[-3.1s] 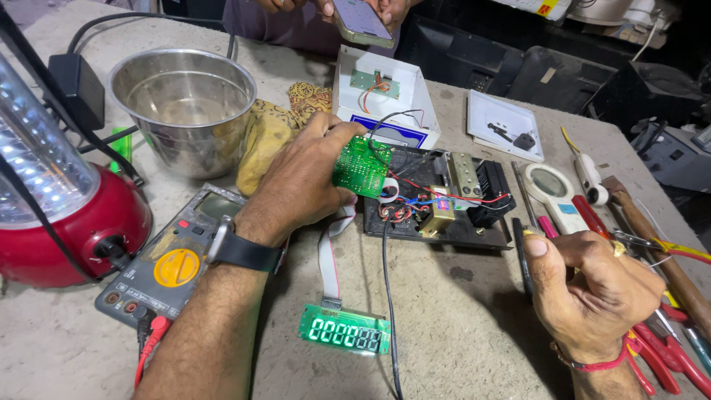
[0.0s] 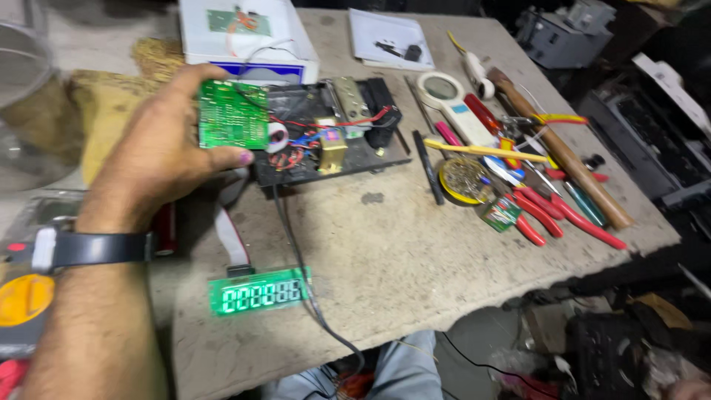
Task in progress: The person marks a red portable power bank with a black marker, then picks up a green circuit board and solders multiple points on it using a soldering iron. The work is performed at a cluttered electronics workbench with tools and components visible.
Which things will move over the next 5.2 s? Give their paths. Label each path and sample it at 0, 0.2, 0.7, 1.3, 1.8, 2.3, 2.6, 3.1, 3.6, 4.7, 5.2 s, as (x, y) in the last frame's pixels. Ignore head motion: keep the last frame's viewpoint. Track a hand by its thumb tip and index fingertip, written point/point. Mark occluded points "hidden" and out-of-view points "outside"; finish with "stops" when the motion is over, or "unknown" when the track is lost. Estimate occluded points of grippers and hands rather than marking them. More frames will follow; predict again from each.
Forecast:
green circuit board: (233, 114) (221, 109) (233, 112) (221, 122) stops
grey-handled soldering iron: hidden outside (582, 140) (525, 61) (400, 101) (367, 43) (338, 36) (337, 31) (330, 37) stops
left hand: (246, 159)/(219, 76) (242, 157)/(212, 73) (244, 163)/(215, 75) (232, 168)/(203, 86) (228, 166)/(195, 77) (225, 164)/(185, 67) (219, 166)/(192, 71) (224, 165)/(191, 75) stops
right hand: outside outside (583, 126)/(584, 146) (523, 83)/(524, 85) (424, 91)/(429, 112) (391, 6)/(383, 23) (347, 2)/(350, 28) outside/(356, 23) outside/(346, 30) stops

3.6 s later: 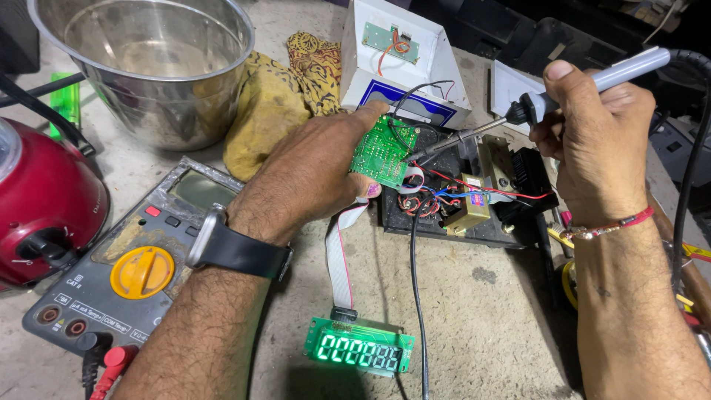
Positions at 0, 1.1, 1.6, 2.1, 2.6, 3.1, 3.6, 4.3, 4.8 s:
grey-handled soldering iron: (535, 107) (532, 110) (532, 108) (537, 107) (563, 99) (544, 105) (537, 106) stops
right hand: (559, 67)/(559, 106) (558, 74)/(560, 110) (560, 73)/(562, 110) (567, 75)/(572, 120) (592, 66)/(598, 100) (576, 67)/(580, 109) (566, 68)/(570, 111) stops

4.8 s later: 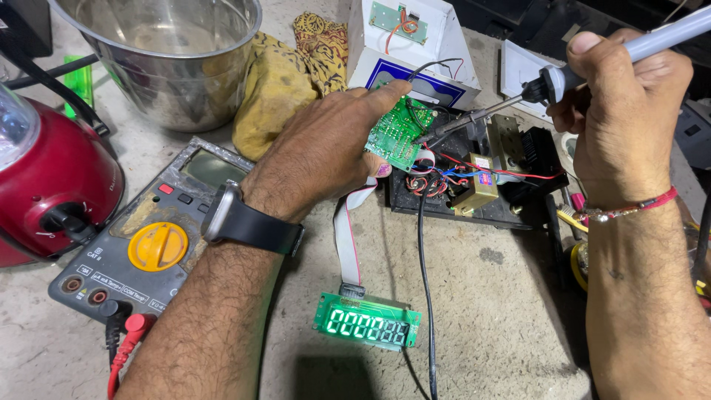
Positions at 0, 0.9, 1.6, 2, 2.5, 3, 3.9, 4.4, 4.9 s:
grey-handled soldering iron: (551, 83) outside (624, 128) (622, 161) (612, 162) (614, 157) (559, 166) stops
left hand: (379, 172)/(402, 80) (380, 174)/(396, 81) (396, 178)/(394, 90) (394, 177)/(389, 96) (394, 170)/(401, 88) (381, 171)/(392, 88) (387, 173)/(406, 86) stops
right hand: (584, 42)/(584, 91) outside/(691, 130) (640, 177)/(617, 192) (610, 189)/(596, 197) (600, 190)/(591, 190) (658, 173)/(639, 167) (588, 170)/(574, 171) (585, 169)/(573, 173) (583, 169)/(571, 179)

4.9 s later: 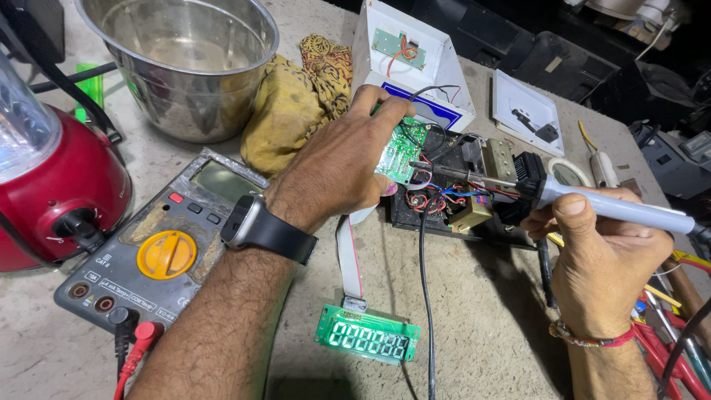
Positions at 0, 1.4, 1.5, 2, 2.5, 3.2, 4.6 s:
grey-handled soldering iron: (545, 192) (558, 190) (582, 190) (553, 196) (547, 196) (546, 197) (537, 208)
right hand: (570, 194)/(559, 203) (595, 188)/(575, 205) (614, 191)/(592, 209) (579, 197)/(572, 210) (574, 196)/(564, 214) (571, 196)/(561, 214) (550, 208)/(559, 225)

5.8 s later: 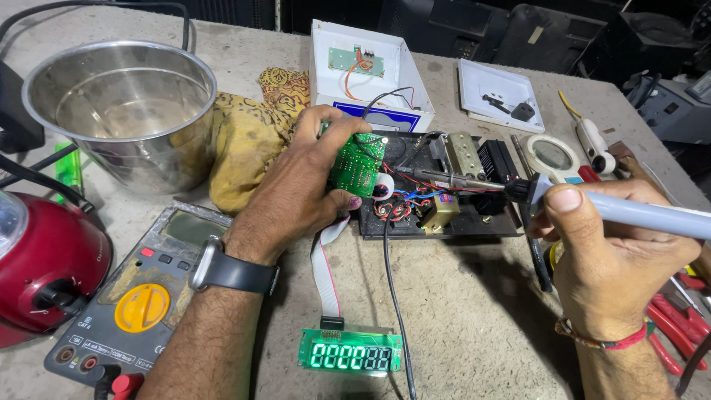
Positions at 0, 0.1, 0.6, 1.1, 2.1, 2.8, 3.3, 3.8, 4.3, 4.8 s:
grey-handled soldering iron: (538, 193) (538, 195) (516, 199) (500, 199) stops
right hand: (566, 186)/(567, 203) (565, 188)/(566, 207) (532, 193)/(543, 204) (516, 195)/(524, 206) (513, 194)/(525, 200) (515, 194)/(524, 202) (515, 192)/(524, 200) (520, 191)/(530, 203) (517, 191)/(528, 204) (513, 194)/(523, 203)

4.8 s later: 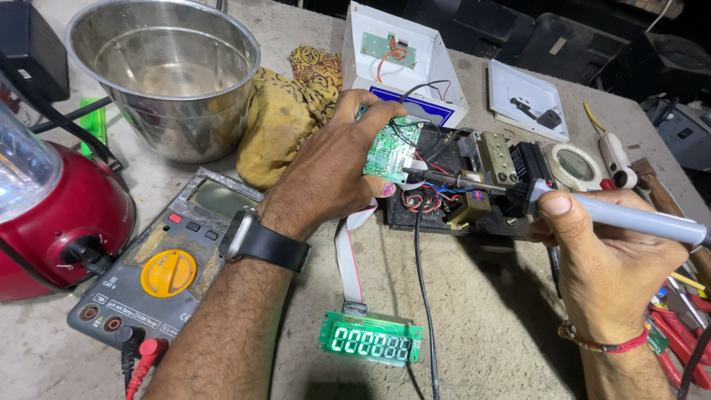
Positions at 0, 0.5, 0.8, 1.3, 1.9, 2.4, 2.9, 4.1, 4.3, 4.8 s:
green circuit board: (390, 150) (391, 149) (391, 150) (391, 150) (391, 149) (391, 150) (391, 150) (402, 150) (396, 148) (407, 148)
grey-handled soldering iron: (535, 197) (536, 196) (537, 198) (538, 198) (542, 197) (544, 198) (537, 198) (495, 180) (478, 175) (500, 185)
left hand: (385, 193)/(400, 112) (388, 194)/(400, 112) (387, 193)/(401, 111) (387, 195)/(401, 112) (389, 194)/(401, 112) (387, 195)/(402, 112) (385, 192)/(401, 113) (398, 195)/(413, 105) (389, 189)/(408, 106) (399, 190)/(416, 105)
right hand: (556, 193)/(563, 204) (558, 194)/(563, 210) (558, 194)/(565, 212) (558, 194)/(566, 210) (566, 194)/(570, 209) (568, 191)/(571, 209) (559, 192)/(564, 214) (449, 199)/(449, 209) (424, 209)/(427, 218) (449, 188)/(453, 199)

